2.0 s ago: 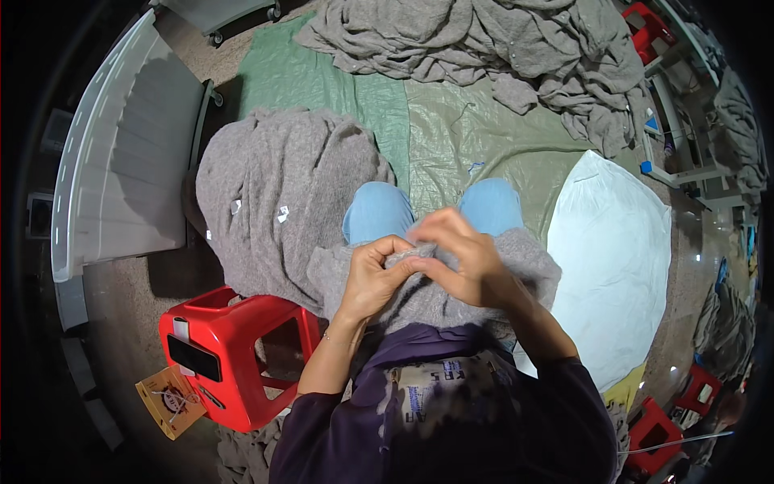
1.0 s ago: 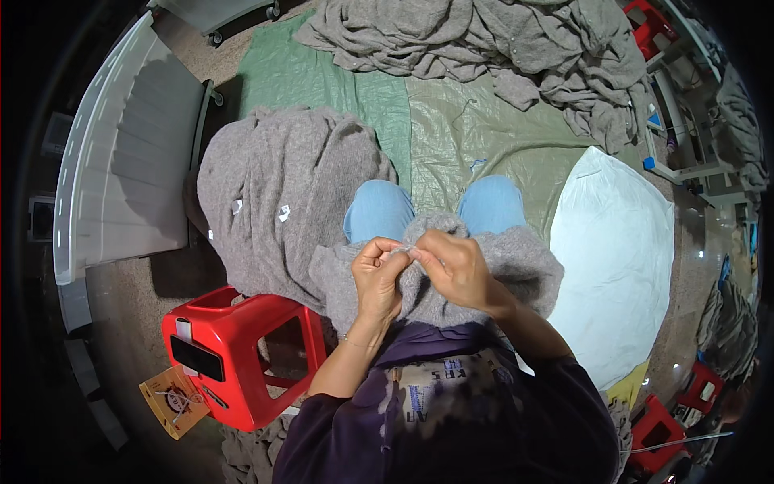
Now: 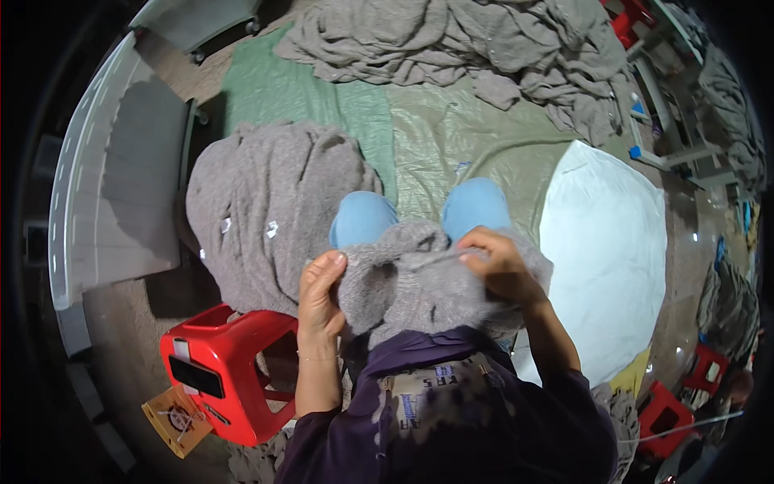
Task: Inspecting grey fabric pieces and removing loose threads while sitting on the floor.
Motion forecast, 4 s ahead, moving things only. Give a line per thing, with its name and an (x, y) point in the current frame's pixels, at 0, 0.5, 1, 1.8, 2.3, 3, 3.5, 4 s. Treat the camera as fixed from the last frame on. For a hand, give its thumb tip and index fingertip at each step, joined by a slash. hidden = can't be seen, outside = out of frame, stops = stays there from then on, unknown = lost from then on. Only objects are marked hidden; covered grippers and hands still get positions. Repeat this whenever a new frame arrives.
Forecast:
left hand: (340, 255)/(352, 256) (350, 252)/(365, 254) (397, 254)/(406, 258) (398, 271)/(397, 264) (399, 272)/(403, 257) (397, 272)/(394, 269) (399, 259)/(396, 257) (367, 251)/(368, 243)
right hand: (464, 261)/(459, 248) (494, 253)/(493, 239) (436, 275)/(422, 259) (426, 274)/(414, 260) (420, 276)/(413, 262) (409, 260)/(410, 260) (406, 254)/(407, 255) (447, 258)/(442, 247)

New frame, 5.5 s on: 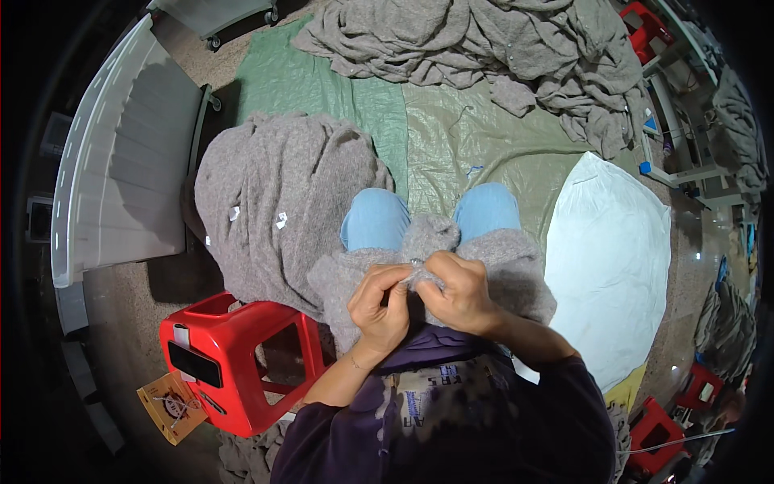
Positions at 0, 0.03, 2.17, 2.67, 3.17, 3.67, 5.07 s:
grey knit sweater: (433, 272) (433, 272) (339, 32) (388, 23) stops
grey knit sweater: (293, 206) (293, 206) (293, 206) (293, 220) (323, 214) (496, 116) (449, 256)
left hand: (404, 272)/(403, 267) (406, 271)/(404, 266) (315, 276)/(297, 266) (317, 269)/(309, 262) (375, 256)/(320, 208) (77, 280)/(48, 198) (322, 255)/(319, 247)
right hand: (428, 281)/(428, 271) (428, 277)/(428, 266) outside (420, 224)/(416, 208) (355, 212)/(327, 189) unknown

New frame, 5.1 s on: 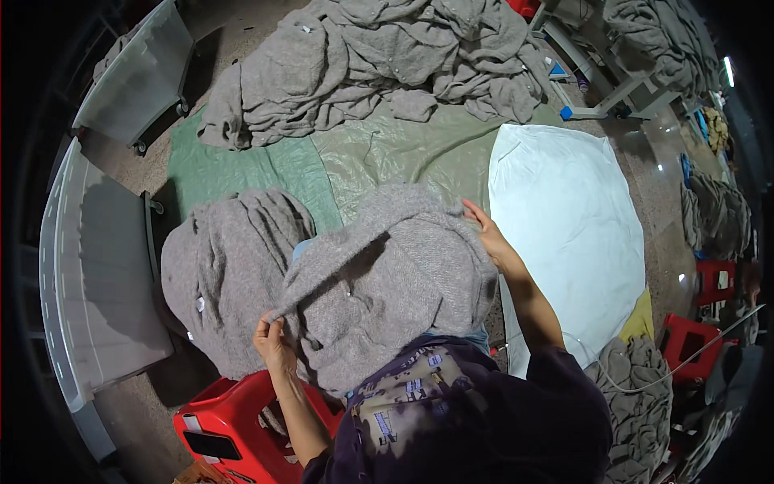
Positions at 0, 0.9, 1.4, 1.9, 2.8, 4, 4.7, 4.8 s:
grey knit sweater: (393, 278) (379, 291) (381, 288) (365, 292) (357, 296) (354, 291) (363, 303) (365, 302)
left hand: (280, 318)/(276, 312) (333, 307)/(327, 300) (329, 316)/(323, 308) (339, 318)/(333, 312) (331, 313)/(333, 315) (337, 322)/(329, 314) (336, 311)/(334, 310) (336, 316)/(334, 312)
right hand: (459, 226)/(463, 201) (384, 386)/(369, 390) (365, 327)/(364, 309) (368, 313)/(344, 304) (358, 326)/(344, 323) (357, 320)/(352, 314) (343, 304)/(338, 287) (352, 312)/(350, 303)

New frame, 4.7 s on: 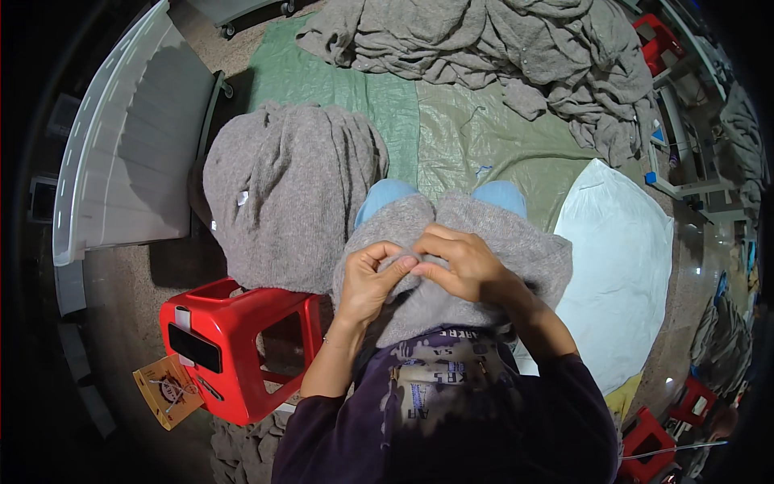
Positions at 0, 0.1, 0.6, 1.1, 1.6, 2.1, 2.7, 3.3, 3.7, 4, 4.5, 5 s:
grey knit sweater: (445, 266) (445, 266) (444, 265) (445, 262) (453, 268) (455, 269) (445, 252) (446, 251) (445, 250) (443, 255) (445, 250) (442, 263)
left hand: (409, 262)/(407, 260) (407, 267)/(405, 262) (413, 268)/(411, 262) (408, 254)/(403, 248) (376, 252)/(379, 247) (354, 244)/(364, 239) (408, 250)/(409, 252) (426, 258)/(427, 259) (422, 266)/(420, 260) (412, 271)/(417, 266) (417, 265)/(424, 253) (408, 257)/(409, 255)
right hand: (428, 259)/(430, 240) (428, 270)/(428, 260) (421, 250)/(423, 250) (417, 252)/(420, 251) (483, 261)/(487, 250) (488, 274)/(485, 259) (437, 287)/(429, 275) (450, 280)/(444, 261) (448, 278)/(436, 262) (447, 271)/(438, 254) (442, 269)/(442, 256) (425, 253)/(426, 237)

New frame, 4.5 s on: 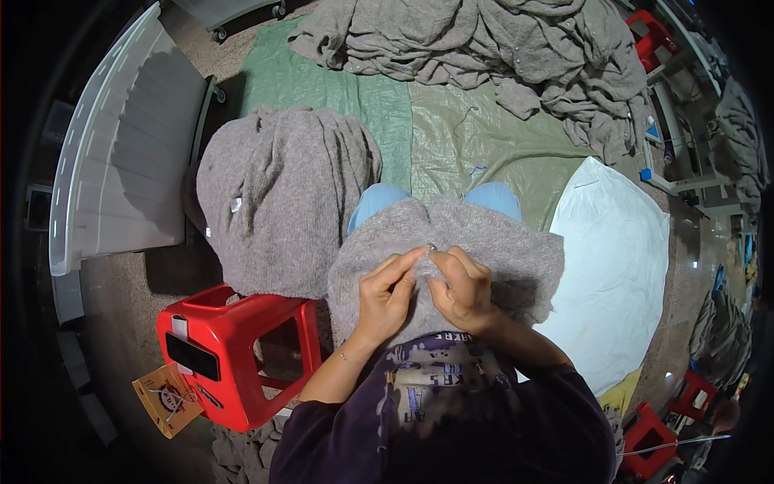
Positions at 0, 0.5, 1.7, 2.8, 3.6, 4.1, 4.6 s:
grey knit sweater: (438, 254) (435, 268) (445, 272) (437, 257) stops
left hand: (411, 270)/(417, 258) (401, 262)/(402, 260) (352, 240)/(352, 230) (405, 267)/(408, 265) (401, 273)/(396, 267) (409, 284)/(401, 277) (410, 287)/(402, 284)
right hand: (435, 273)/(435, 260) (417, 259)/(418, 242) (474, 267)/(479, 252) (433, 291)/(429, 283) (434, 285)/(418, 273) (436, 290)/(427, 280) (423, 310)/(428, 297)

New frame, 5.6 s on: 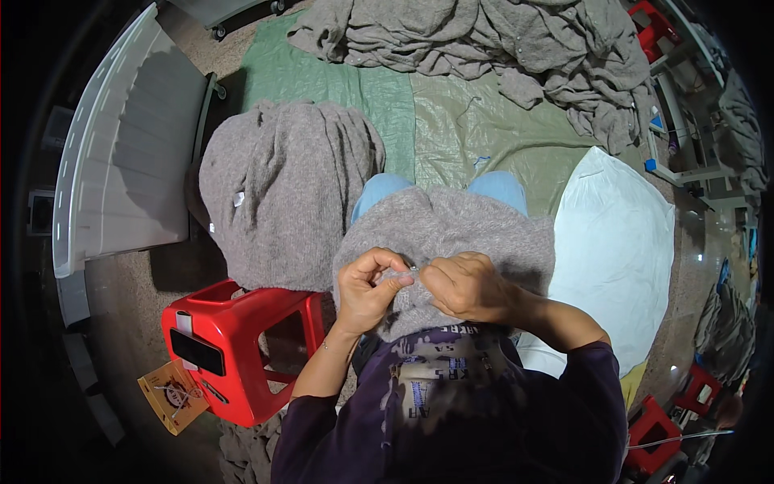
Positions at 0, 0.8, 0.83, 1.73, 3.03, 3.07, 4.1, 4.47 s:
grey knit sweater: (439, 248) (434, 258) (434, 258) (440, 265) (440, 257) (439, 257) (437, 255) (435, 243)
left hand: (409, 278)/(403, 271) (363, 265)/(366, 262) (366, 262)/(368, 261) (412, 256)/(407, 244) (366, 246)/(372, 247) (369, 245)/(375, 246) (408, 265)/(402, 260) (401, 247)/(402, 236)
right hand: (433, 293)/(440, 283) (491, 228)/(487, 220) (490, 223)/(487, 215) (419, 247)/(422, 242) (517, 242)/(505, 223) (508, 250)/(495, 231) (440, 278)/(431, 264) (438, 269)/(435, 252)

